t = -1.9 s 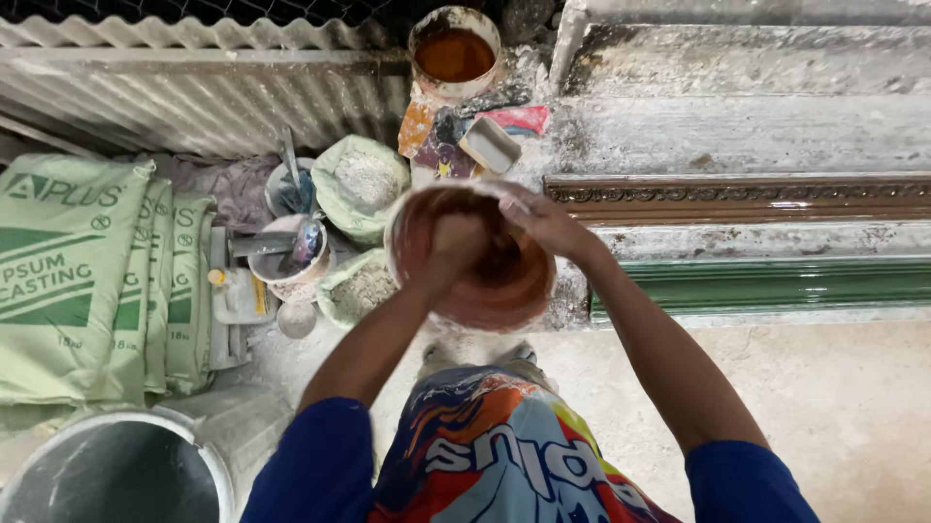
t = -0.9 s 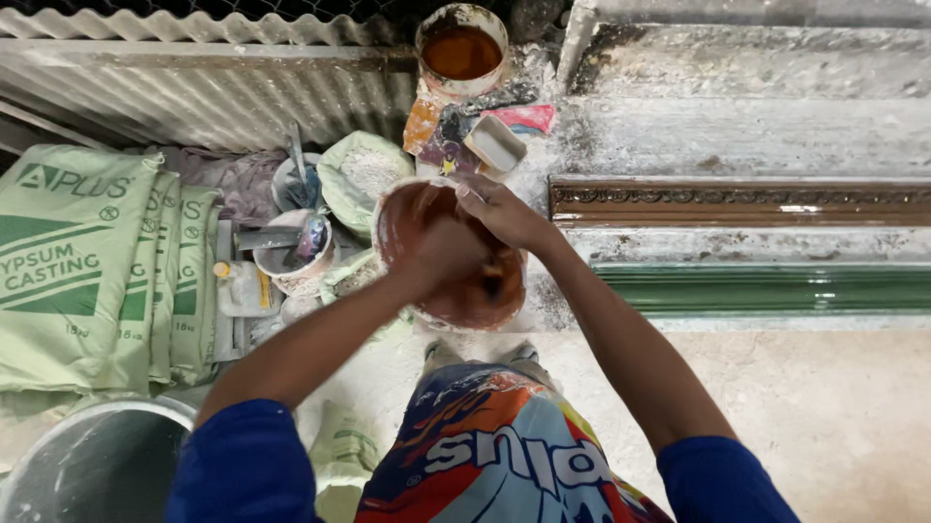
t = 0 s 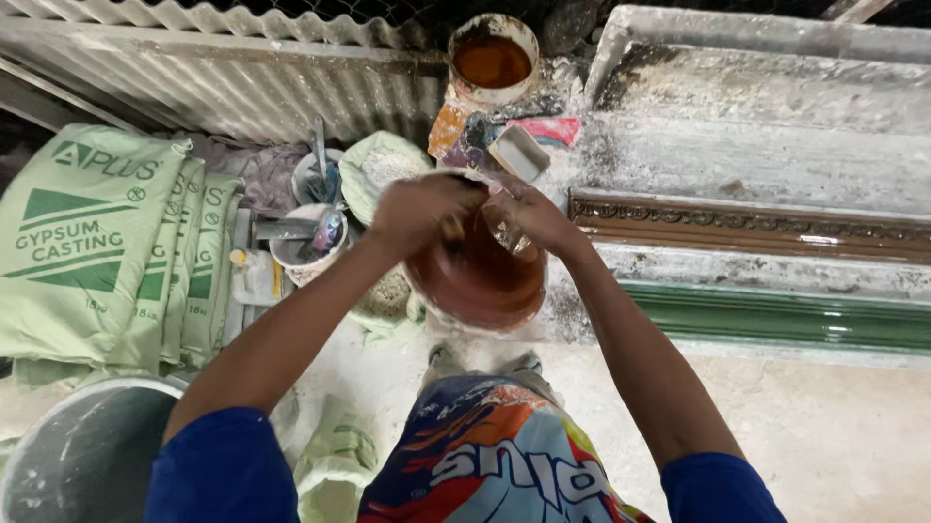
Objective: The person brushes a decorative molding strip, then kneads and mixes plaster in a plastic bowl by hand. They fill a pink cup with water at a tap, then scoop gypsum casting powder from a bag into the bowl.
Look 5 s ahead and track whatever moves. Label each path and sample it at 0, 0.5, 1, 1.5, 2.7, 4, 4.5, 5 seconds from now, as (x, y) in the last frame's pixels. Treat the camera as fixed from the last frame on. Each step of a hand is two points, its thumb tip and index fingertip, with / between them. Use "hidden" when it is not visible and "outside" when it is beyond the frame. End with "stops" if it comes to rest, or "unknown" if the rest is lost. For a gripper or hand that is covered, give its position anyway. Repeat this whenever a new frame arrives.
orange-brown plastic bucket: (474, 251) (474, 261) (472, 268) (488, 271) (475, 268) (557, 307) (560, 283) (562, 278)
wooden paintbrush with yellow band: (452, 232) (437, 223) (497, 293) (500, 296) (468, 270) (519, 43) stops
small grey rectangular container: (519, 154) (519, 154) (519, 154) (519, 154) (519, 154) (519, 154) (510, 151) (482, 155)
left hand: (453, 218)/(465, 202) (435, 226)/(447, 205) (516, 282)/(521, 280) (500, 273)/(495, 274) (485, 296)/(474, 291) (512, 45)/(486, 30) (507, 185)/(485, 141) (495, 170)/(456, 134)
right hand: (486, 184)/(475, 170) (497, 200)/(485, 182) (498, 217)/(485, 197) (505, 214)/(487, 199) (514, 218)/(503, 199) (616, 313)/(611, 303) (623, 272)/(614, 268) (620, 289)/(611, 273)

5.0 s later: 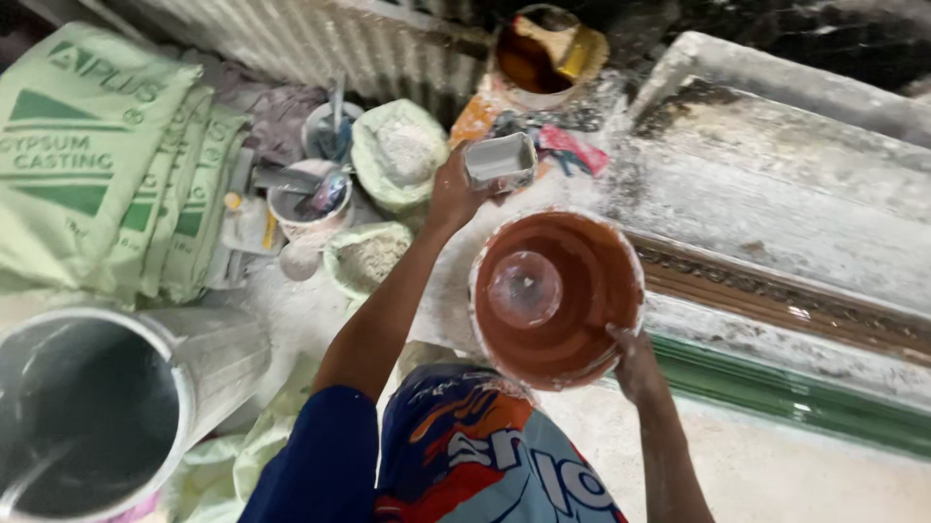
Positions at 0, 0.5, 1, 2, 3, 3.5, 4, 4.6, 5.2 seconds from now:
orange-brown plastic bucket: (556, 299) (597, 358) (664, 498) outside outside outside outside outside outside
small grey rectangular container: (500, 161) (542, 179) hidden hidden hidden hidden hidden hidden hidden
left hand: (511, 178)/(477, 130) (543, 216)/(530, 184) (704, 444)/(691, 424) outside outside outside outside outside outside
right hand: (611, 326)/(606, 306) (635, 419)/(637, 394) outside outside outside outside outside outside outside

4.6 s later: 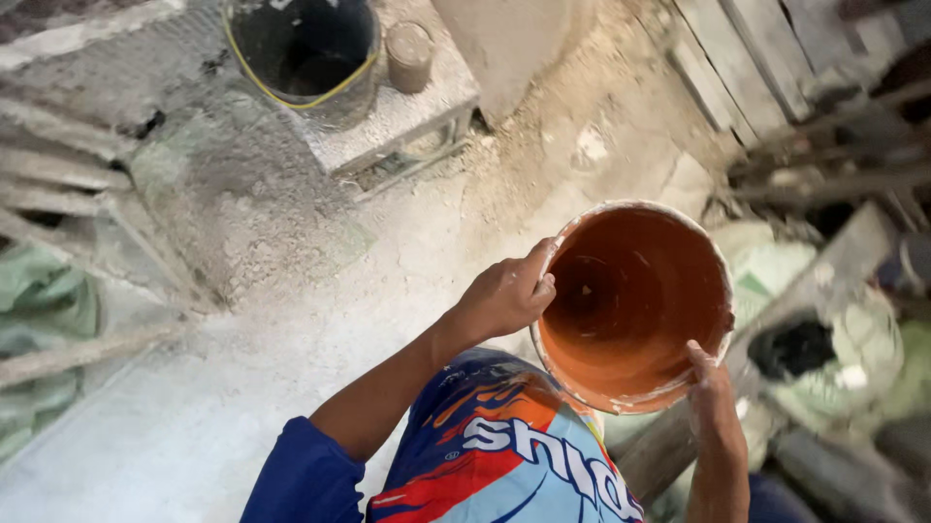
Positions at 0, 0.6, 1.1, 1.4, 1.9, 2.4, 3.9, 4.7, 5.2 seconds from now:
orange-brown plastic bucket: (633, 307) (733, 107) outside outside outside outside (610, 38) stops
left hand: (548, 279)/(551, 243) (677, 117)/(647, 99) outside outside outside/(722, 30) (679, 16)/(662, 50) outside outside outside
right hand: (691, 344)/(686, 320) (789, 98)/(766, 98) outside outside outside outside outside outside outside

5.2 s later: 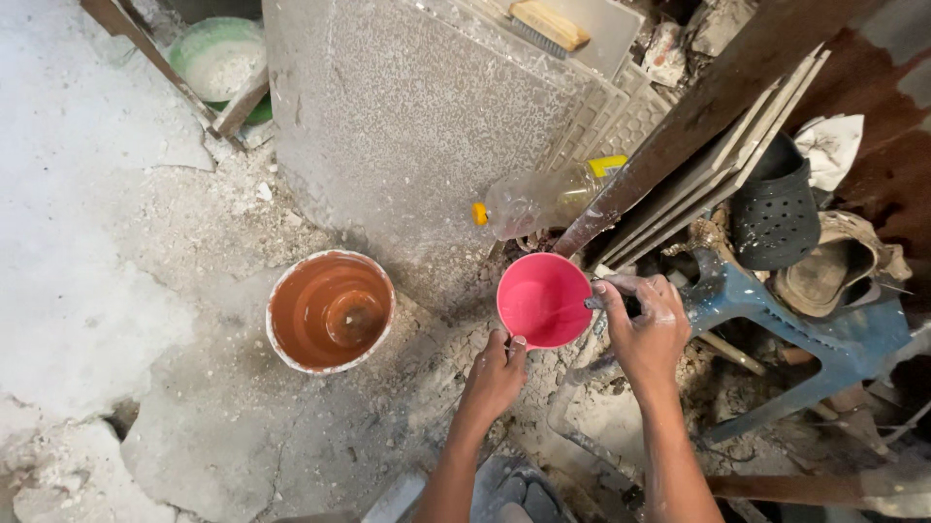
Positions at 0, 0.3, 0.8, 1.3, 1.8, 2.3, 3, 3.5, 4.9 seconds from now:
right hand: (601, 286)/(610, 281) (602, 289)/(610, 284) (625, 292)/(609, 272) (623, 294)/(606, 270) (627, 295)/(608, 273) stops

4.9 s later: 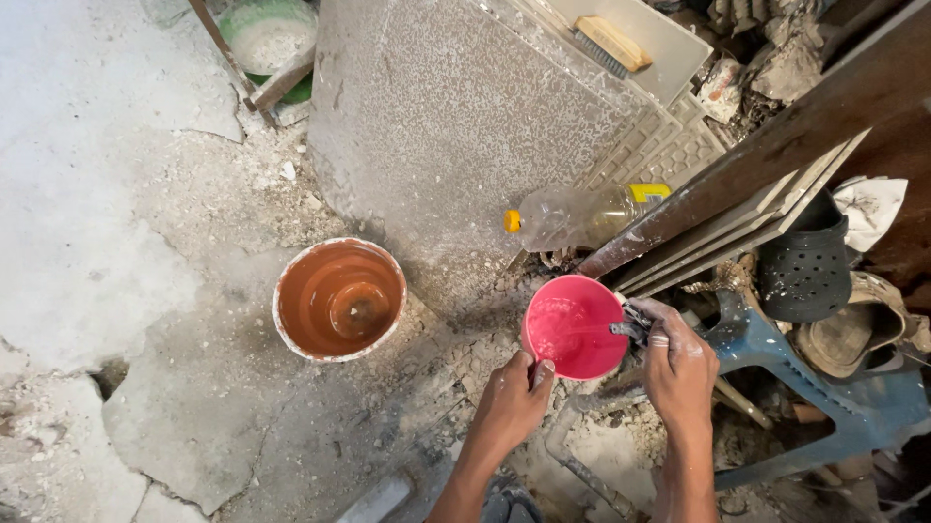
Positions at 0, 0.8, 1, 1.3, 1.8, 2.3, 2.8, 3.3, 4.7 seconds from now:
pink plastic cup: (575, 327) (564, 330) (569, 331) (575, 336) (567, 319) (563, 332) (561, 330) (549, 337) (564, 339)
left hand: (548, 364)/(535, 376) (537, 364)/(524, 373) (539, 364)/(525, 374) (542, 373)/(532, 388) (531, 346)/(517, 353) (530, 361)/(520, 374) (527, 369)/(516, 380) (522, 373)/(510, 391) (536, 374)/(527, 382)

